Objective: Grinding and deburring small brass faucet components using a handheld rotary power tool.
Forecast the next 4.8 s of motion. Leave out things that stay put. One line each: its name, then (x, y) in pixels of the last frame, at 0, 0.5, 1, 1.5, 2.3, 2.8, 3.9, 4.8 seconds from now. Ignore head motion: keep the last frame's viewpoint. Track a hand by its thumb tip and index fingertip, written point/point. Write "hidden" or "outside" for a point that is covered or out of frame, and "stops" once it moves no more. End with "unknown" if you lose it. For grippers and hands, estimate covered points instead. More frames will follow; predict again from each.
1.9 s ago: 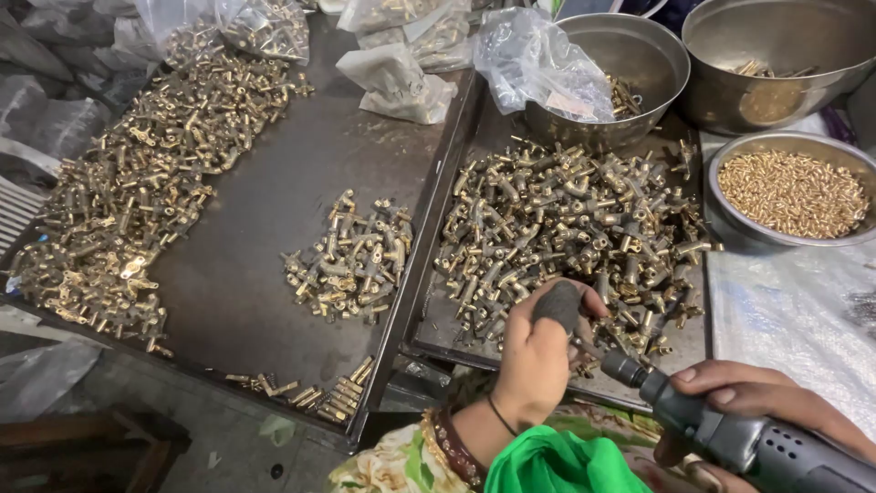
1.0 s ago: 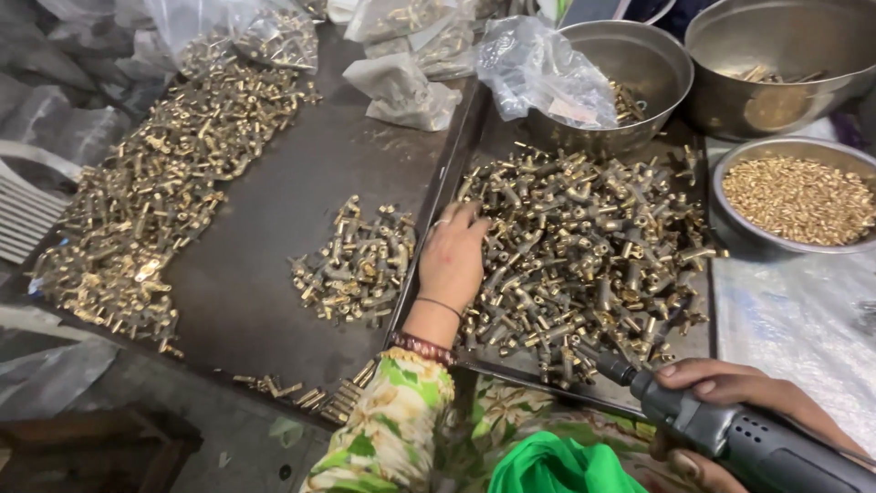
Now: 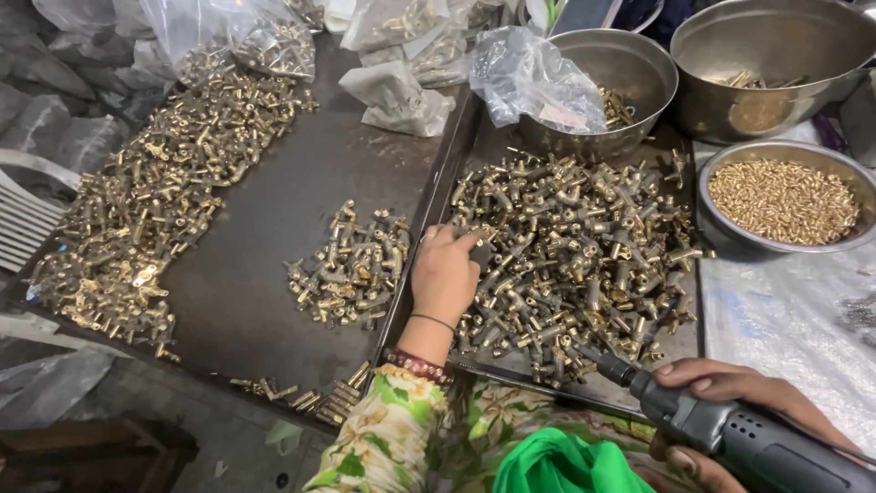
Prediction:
gray handheld rotary tool: (720, 427) (740, 422) (745, 417) (750, 403) (748, 418) (720, 437) (744, 423) (739, 469)
brass faucet component: (472, 233) (561, 328) (564, 334) (565, 339) (389, 279) (300, 249) stops
left hand: (466, 260)/(482, 235) (559, 280)/(564, 319) (567, 287)/(586, 326) (560, 294)/(587, 313) (423, 259)/(438, 265) (494, 268)/(499, 256) (567, 298)/(586, 336) (580, 306)/(604, 342)
right hand: (678, 437)/(696, 386) (694, 432)/(720, 379) (701, 437)/(723, 375) (721, 430)/(728, 366) (702, 440)/(726, 382) (675, 445)/(693, 394) (701, 446)/(722, 377) outside/(716, 443)

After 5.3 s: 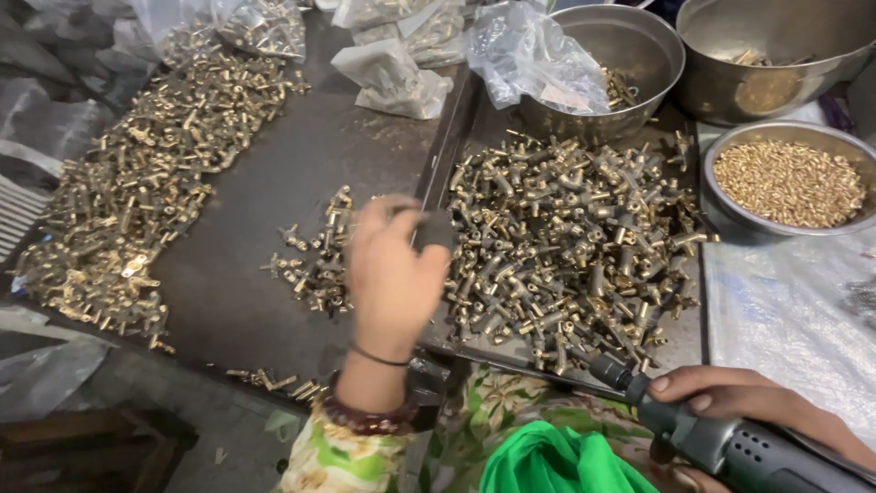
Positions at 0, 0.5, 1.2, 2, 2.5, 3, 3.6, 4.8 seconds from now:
gray handheld rotary tool: (720, 444) (704, 446) (728, 419) (739, 447) (717, 477) (709, 472) (702, 452) (754, 369)
brass faucet component: hidden hidden (534, 314) (562, 331) (566, 348) hidden hidden hidden
brass faucet component: hidden hidden hidden hidden hidden hidden (494, 233) (557, 339)
left hand: (442, 237)/(437, 225) (535, 273)/(540, 240) (539, 287)/(549, 280) (568, 284)/(594, 324) (587, 308)/(606, 341) (403, 233)/(391, 215) (520, 239)/(526, 222) (556, 293)/(602, 298)
right hand: (708, 464)/(697, 411) (716, 463)/(688, 416) (681, 438)/(706, 374) (688, 454)/(715, 402) (708, 466)/(689, 454) (732, 463)/(691, 444) (724, 466)/(690, 433) (762, 398)/(737, 338)

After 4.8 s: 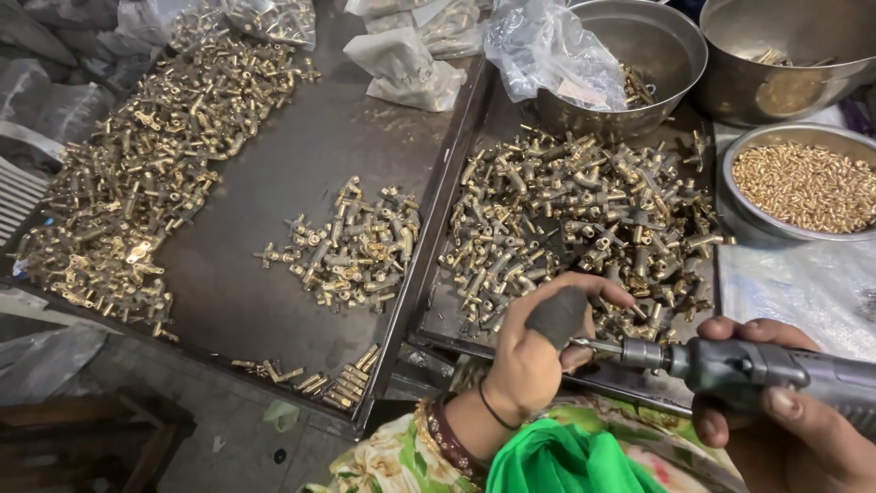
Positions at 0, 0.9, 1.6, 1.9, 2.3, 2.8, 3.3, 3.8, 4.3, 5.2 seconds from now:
gray handheld rotary tool: (773, 374) (725, 401) (732, 407) (750, 398) (752, 405) (742, 447) (730, 455) (718, 459) (728, 432) (737, 463)
brass faucet component: hidden hidden (502, 269) (564, 322) (575, 324) (576, 330) (585, 336) hidden hidden hidden
brass faucet component: hidden hidden hidden hidden hidden hidden hidden hidden (529, 260) (584, 329)
left hand: (572, 291)/(619, 298) (499, 252)/(501, 226) (508, 258)/(520, 241) (569, 278)/(566, 310) (579, 278)/(593, 321) (587, 282)/(608, 322) (592, 296)/(614, 332) (514, 266)/(538, 239) (527, 252)/(538, 235) (591, 283)/(611, 327)
right hand: (781, 403)/(756, 341) (688, 436)/(697, 370) (693, 430)/(709, 369) (706, 419)/(730, 364) (706, 425)/(729, 368) (712, 460)/(722, 415) (735, 457)/(704, 415) (741, 479)/(698, 426) (687, 448)/(704, 390) (744, 478)/(718, 429)

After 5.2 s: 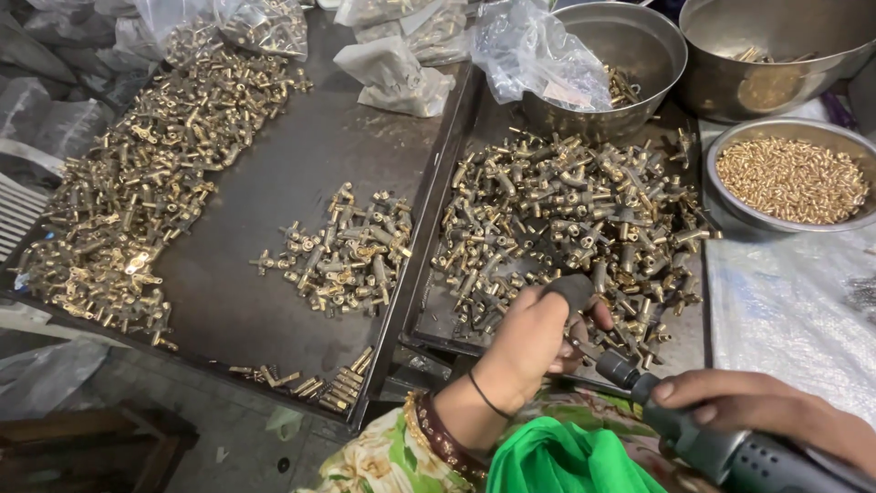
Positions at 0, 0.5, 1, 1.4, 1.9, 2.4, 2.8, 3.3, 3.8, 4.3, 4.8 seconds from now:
gray handheld rotary tool: (725, 455) (711, 469) (716, 470) (720, 470) (716, 468) (699, 469) (686, 460) (699, 435) (742, 400) (738, 391) (726, 398)
brass faucet component: (574, 326) (573, 332) (573, 335) (574, 344) (512, 308) hidden hidden hidden hidden hidden hidden
brass faucet component: hidden hidden hidden hidden hidden hidden hidden (513, 272) (578, 323) (562, 316) (557, 319)
left hand: (580, 280)/(600, 323) (583, 297)/(604, 331) (588, 295)/(609, 328) (590, 299)/(611, 330) (517, 288)/(541, 302) (521, 303)/(539, 275) (524, 306)/(538, 270) (512, 257)/(530, 243) (579, 289)/(587, 318) (569, 273)/(589, 298) (556, 271)/(576, 297)
right hand: (733, 470)/(705, 422) (704, 476)/(684, 455) (709, 479)/(706, 454) (705, 477)/(713, 460) (738, 473)/(706, 446) (722, 481)/(678, 448) (712, 474)/(661, 433) (707, 452)/(684, 408) (700, 422)/(733, 346) (699, 418)/(728, 340) (688, 428)/(712, 351)

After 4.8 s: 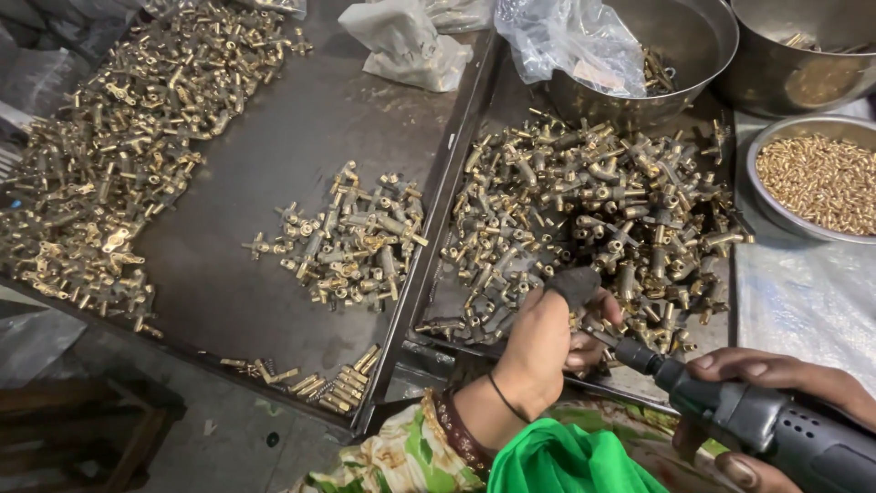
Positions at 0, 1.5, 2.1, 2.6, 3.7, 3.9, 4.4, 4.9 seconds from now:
gray handheld rotary tool: (766, 422) (820, 389) (794, 405) (790, 410) (792, 390) (794, 393) (796, 402) (769, 420)
brass faucet component: hidden hidden hidden (540, 309) (575, 338) (581, 343) hidden hidden
left hand: (581, 270)/(601, 300) (421, 224)/(415, 214) (499, 328)/(509, 292) (547, 284)/(558, 281) (584, 283)/(620, 305) (588, 288)/(620, 309) (457, 228)/(453, 200) (521, 301)/(527, 274)
right hand: (720, 449)/(754, 371) (796, 419)/(819, 364) (747, 425)/(783, 363) (747, 433)/(778, 368) (785, 425)/(774, 352) (785, 428)/(769, 352) (752, 426)/(775, 363) (719, 436)/(747, 379)

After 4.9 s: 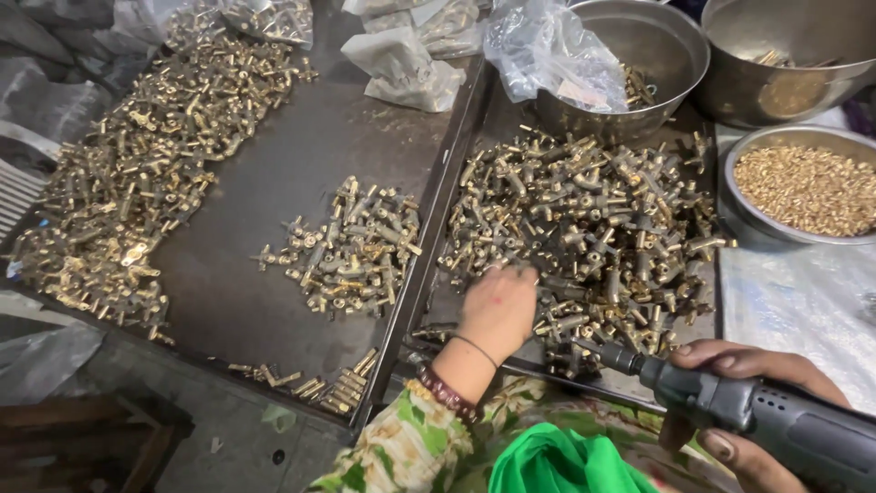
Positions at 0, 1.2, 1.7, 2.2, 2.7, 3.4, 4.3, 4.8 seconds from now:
gray handheld rotary tool: (746, 408) (741, 434) (711, 475) (736, 459) (702, 462) (679, 456) (679, 452) (697, 424)
brass faucet component: hidden hidden hidden hidden hidden hidden (500, 213) (495, 251)
left hand: (518, 307)/(523, 281) (575, 272)/(601, 324) (586, 306)/(609, 334) (449, 242)/(434, 235) (515, 290)/(511, 260) (512, 292)/(502, 270) (510, 234)/(505, 212) (534, 269)/(531, 252)
right hand: (701, 426)/(724, 370) (695, 452)/(718, 393) (725, 485)/(689, 456) (732, 420)/(695, 415) (708, 468)/(678, 423) (704, 468)/(663, 432) (700, 467)/(660, 420) (672, 438)/(680, 390)

